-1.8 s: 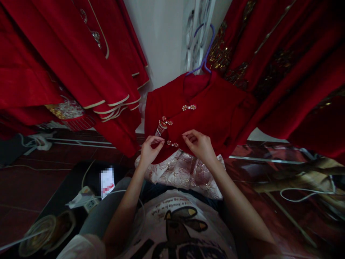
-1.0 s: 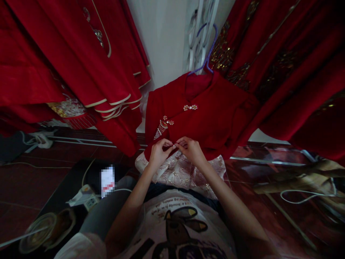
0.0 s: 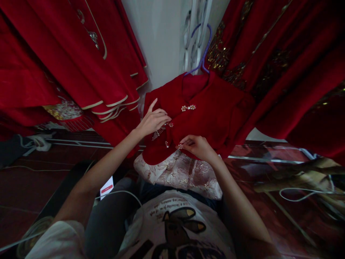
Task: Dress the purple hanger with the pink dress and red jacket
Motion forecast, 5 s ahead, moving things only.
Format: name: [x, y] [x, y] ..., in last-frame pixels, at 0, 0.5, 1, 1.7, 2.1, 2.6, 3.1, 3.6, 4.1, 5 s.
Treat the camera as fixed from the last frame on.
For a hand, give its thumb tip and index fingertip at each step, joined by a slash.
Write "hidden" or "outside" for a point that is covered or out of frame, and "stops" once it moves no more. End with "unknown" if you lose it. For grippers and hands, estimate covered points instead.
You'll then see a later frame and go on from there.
red jacket: [190, 119] [194, 121] [193, 121] [193, 121] [193, 120] [192, 120] [192, 117] [197, 92] [196, 97] [154, 134]
pink brocade dress: [181, 174] [181, 174] [181, 174] [181, 174] [181, 174] [181, 174] [181, 174] [181, 174] [186, 150] [183, 154]
left hand: [169, 121]/[171, 121] [192, 110]/[191, 107] [189, 107]/[191, 109] [190, 107]/[190, 103] [190, 106]/[190, 107] [192, 107]/[190, 105] [176, 104]/[176, 103] [161, 95]/[170, 87] [154, 98]/[158, 95] [155, 118]/[150, 120]
right hand: [180, 146]/[180, 145] [190, 153]/[188, 153] [200, 114]/[199, 114] [200, 103]/[198, 100] [203, 102]/[202, 100] [202, 101]/[201, 100] [188, 101]/[205, 96] [224, 101]/[237, 90] [229, 94]/[245, 104] unknown

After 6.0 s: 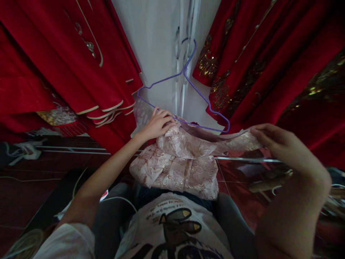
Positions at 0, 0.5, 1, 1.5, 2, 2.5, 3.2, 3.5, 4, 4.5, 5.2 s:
red jacket: [150, 137] [150, 137] [150, 137] [150, 137] [150, 137] [150, 137] [152, 135] [150, 132] [134, 125] [159, 125] [155, 127]
pink brocade dress: [180, 158] [179, 157] [183, 156] [179, 153] [178, 152] [178, 153] [178, 152] [179, 150] [179, 152] [184, 156] [184, 156]
purple hanger: [183, 85] [183, 85] [189, 83] [191, 82] [191, 80] [191, 80] [190, 82] [191, 81] [190, 80] [189, 72] [189, 72]
left hand: [175, 125]/[174, 124] [174, 125]/[174, 124] [193, 128]/[192, 128] [144, 109]/[145, 111] [138, 108]/[139, 110] [141, 102]/[142, 104] [154, 136]/[155, 132] [151, 124]/[152, 124] [148, 82]/[148, 86] [167, 81]/[168, 89] [163, 87]/[166, 95]
right hand: [251, 132]/[247, 133] [252, 123]/[250, 120] [225, 90]/[223, 90] [229, 92]/[227, 93] [228, 92]/[226, 92] [227, 93]/[226, 94] [224, 94]/[222, 97] [223, 93]/[222, 97] [225, 92]/[224, 96] [204, 89]/[204, 101] [184, 104]/[179, 108]

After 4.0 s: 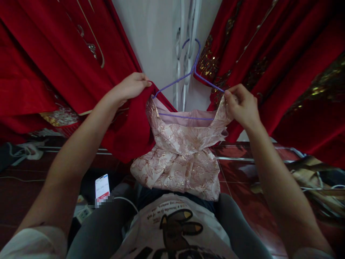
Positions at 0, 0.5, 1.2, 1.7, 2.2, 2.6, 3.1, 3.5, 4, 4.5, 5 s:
red jacket: [136, 126] [160, 126] [157, 128] [161, 120] [181, 109] [183, 119] [184, 124] stops
pink brocade dress: [181, 153] [184, 178] stops
purple hanger: [191, 82] [191, 75] stops
left hand: [149, 83]/[149, 87] [169, 82]/[169, 90] [164, 88]/[167, 96] [161, 86]/[163, 94] [167, 93]/[163, 100] [168, 94]/[165, 100] [177, 109]/[172, 105] [187, 120]/[184, 110] [185, 121]/[184, 118] [187, 120]/[187, 118] [188, 121]/[189, 121]
right hand: [226, 94]/[225, 97] [205, 90]/[205, 102] [185, 105]/[180, 109] [203, 95]/[201, 89] [256, 102]/[257, 96] [197, 114]/[203, 108] [190, 117]/[193, 111] [191, 118]/[193, 114] [190, 122]/[192, 114] [194, 118]/[192, 112] [191, 120]/[193, 111]

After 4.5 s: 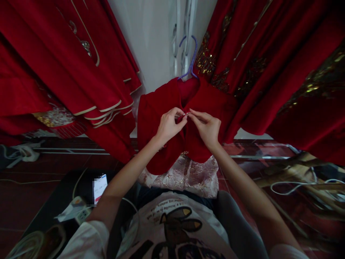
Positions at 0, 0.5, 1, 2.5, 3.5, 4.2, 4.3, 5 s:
left hand: [185, 118]/[185, 116] [185, 119]/[187, 119] [186, 118]/[187, 120] [168, 127]/[167, 125] stops
right hand: [191, 116]/[190, 110] [189, 118]/[190, 109] [189, 119]/[189, 109] [178, 138]/[179, 130] [169, 130]/[169, 125] [172, 127]/[171, 123] stops

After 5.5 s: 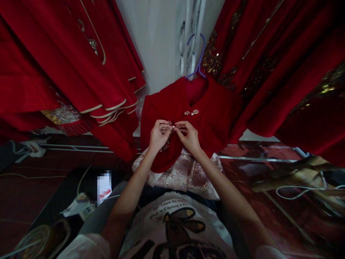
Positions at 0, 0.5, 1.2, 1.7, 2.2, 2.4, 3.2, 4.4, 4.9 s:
left hand: [172, 127]/[169, 123] [172, 150]/[169, 148] [179, 154]/[176, 150] [179, 151]/[177, 148] [177, 151]/[177, 148] [176, 151]/[176, 149] [179, 150]/[177, 148] [171, 134]/[171, 130] [173, 129]/[174, 130]
right hand: [177, 127]/[176, 124] [190, 144]/[188, 142] [181, 153]/[180, 145] [179, 150]/[180, 146] [180, 148]/[179, 146] [180, 148]/[180, 145] [181, 148]/[181, 145] [189, 153]/[187, 151] [191, 152]/[189, 149]

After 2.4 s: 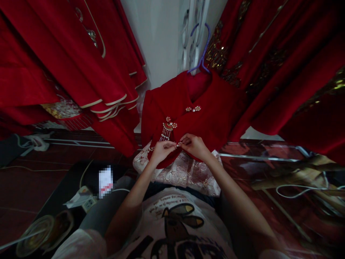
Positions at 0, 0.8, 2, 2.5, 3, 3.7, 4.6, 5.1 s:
red jacket: [190, 118] [190, 118] [189, 119] [190, 119] [190, 119] [191, 121] [193, 91] [193, 94]
pink brocade dress: [181, 173] [181, 173] [181, 173] [181, 173] [181, 173] [181, 173] [181, 173] [184, 148]
left hand: [176, 147]/[176, 146] [179, 147]/[177, 145] [171, 131]/[171, 126] [174, 126]/[175, 127] [192, 115]/[193, 109] [196, 109]/[195, 109] [167, 91]/[164, 95] [156, 92]/[153, 96]
right hand: [181, 145]/[180, 142] [182, 145]/[181, 142] [189, 150]/[187, 148] [192, 149]/[189, 147] [195, 156]/[192, 153] [198, 128]/[198, 128] [221, 88]/[232, 89] [226, 84]/[234, 97]

